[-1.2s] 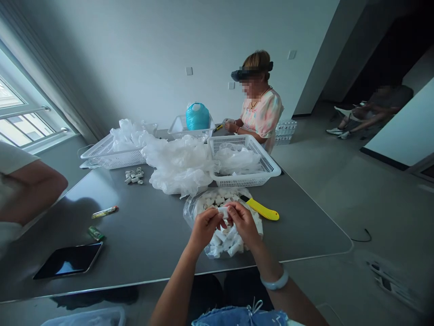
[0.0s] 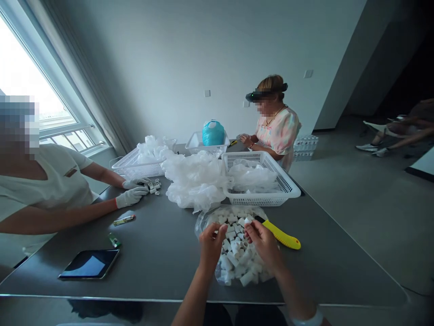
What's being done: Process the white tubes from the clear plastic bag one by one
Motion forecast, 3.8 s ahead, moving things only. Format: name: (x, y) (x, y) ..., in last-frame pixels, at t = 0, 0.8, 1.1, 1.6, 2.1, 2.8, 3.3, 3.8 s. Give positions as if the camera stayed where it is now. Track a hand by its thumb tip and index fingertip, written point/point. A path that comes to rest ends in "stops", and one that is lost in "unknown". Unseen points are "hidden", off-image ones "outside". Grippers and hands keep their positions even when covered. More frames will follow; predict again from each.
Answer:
thin translucent white sheet: (237, 224) (207, 145) (215, 172) (246, 223) (254, 231) (258, 234) (259, 159) (259, 175)
left hand: (224, 226)/(226, 236) (198, 141)/(201, 144) (205, 158)/(204, 162) (233, 223)/(232, 221) (248, 255)/(245, 259) (245, 236)/(248, 226) (252, 160)/(254, 159) (254, 172)/(256, 169)
right hand: (244, 226)/(245, 233) (221, 147)/(220, 148) (226, 174)/(225, 178) (270, 223)/(266, 221) (263, 236)/(262, 238) (265, 235)/(271, 237) (267, 161)/(261, 158) (261, 167)/(260, 170)

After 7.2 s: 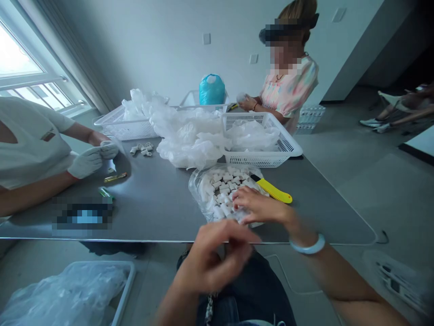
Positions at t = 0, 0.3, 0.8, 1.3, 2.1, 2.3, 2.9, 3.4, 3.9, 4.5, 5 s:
left hand: (245, 245)/(256, 240) (222, 196)/(222, 179) (210, 216)/(216, 220) (233, 179)/(231, 174) (233, 178)/(235, 175) (232, 178)/(234, 175) (230, 177)/(231, 173) (230, 177)/(232, 173) (232, 176)/(234, 171) (229, 171)/(230, 173) (233, 177)/(233, 174)
right hand: (237, 217)/(234, 211) (237, 177)/(235, 178) (226, 203)/(215, 193) (231, 176)/(227, 174) (230, 180)/(227, 177) (230, 180)/(227, 176) (242, 175)/(231, 173) (236, 181)/(231, 188) (233, 177)/(229, 176) (237, 176)/(233, 171) (241, 174)/(234, 172)

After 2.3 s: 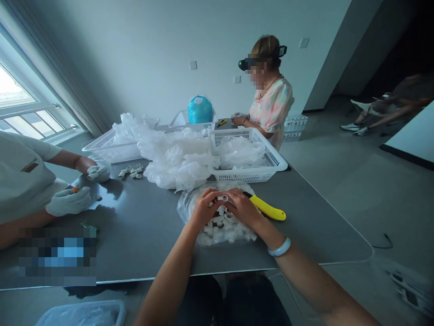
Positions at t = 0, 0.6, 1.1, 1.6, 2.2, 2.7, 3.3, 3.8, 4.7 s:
small white tube: (223, 198) (220, 196) (223, 196) (224, 195) (218, 192) (219, 194) (225, 198) (215, 192) (220, 194)
left hand: (223, 199)/(225, 196) (221, 198)/(222, 194) (221, 199)/(223, 195) (223, 198)/(225, 193) (218, 194)/(220, 196) (223, 199)/(224, 195) (221, 199)/(226, 195) (219, 195)/(218, 192) (219, 199)/(221, 187)
right hand: (221, 201)/(218, 197) (233, 196)/(221, 195) (227, 203)/(223, 210) (224, 199)/(219, 198) (226, 198)/(222, 193) (230, 196)/(223, 195) (226, 201)/(216, 201) (229, 196)/(225, 195) (226, 197)/(222, 196)

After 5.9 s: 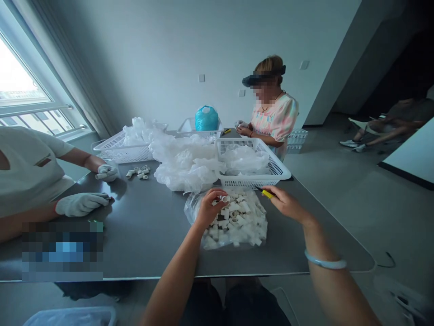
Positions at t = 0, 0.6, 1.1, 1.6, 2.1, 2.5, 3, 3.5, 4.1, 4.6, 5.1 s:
yellow-handled knife: (269, 195) (247, 200) (255, 202) stops
small white tube: (223, 198) (226, 198) (231, 199) (230, 200) (232, 201) (232, 200) (234, 197) (234, 199) stops
left hand: (228, 201)/(227, 197) (231, 201)/(229, 197) (232, 202)/(234, 196) (235, 204)/(234, 197) (235, 205)/(237, 198) (235, 204)/(237, 196) (234, 202)/(236, 195) (235, 205)/(235, 195) (233, 203)/(233, 198) (231, 204)/(231, 199) (231, 203)/(236, 196)
right hand: (270, 196)/(259, 190) (240, 201)/(233, 197) (237, 201)/(235, 200) (234, 203)/(241, 208) (235, 203)/(243, 207) (235, 202)/(243, 206) (238, 200)/(245, 206) (238, 200)/(244, 206) (236, 202)/(243, 205) stops

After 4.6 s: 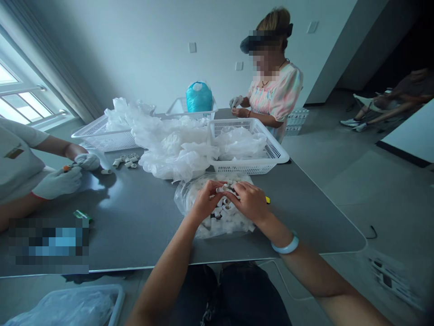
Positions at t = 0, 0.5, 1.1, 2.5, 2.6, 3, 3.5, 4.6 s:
left hand: (223, 193)/(223, 187) (222, 191)/(227, 184) (219, 192)/(225, 187) (220, 183)/(224, 180) (220, 184)/(224, 180) (225, 187)/(225, 181) (223, 187)/(221, 183) (225, 190)/(225, 182)
right hand: (224, 193)/(234, 195) (226, 192)/(236, 195) (224, 194)/(234, 197) (235, 185)/(235, 190) (233, 186)/(234, 191) (226, 193)/(233, 193) stops

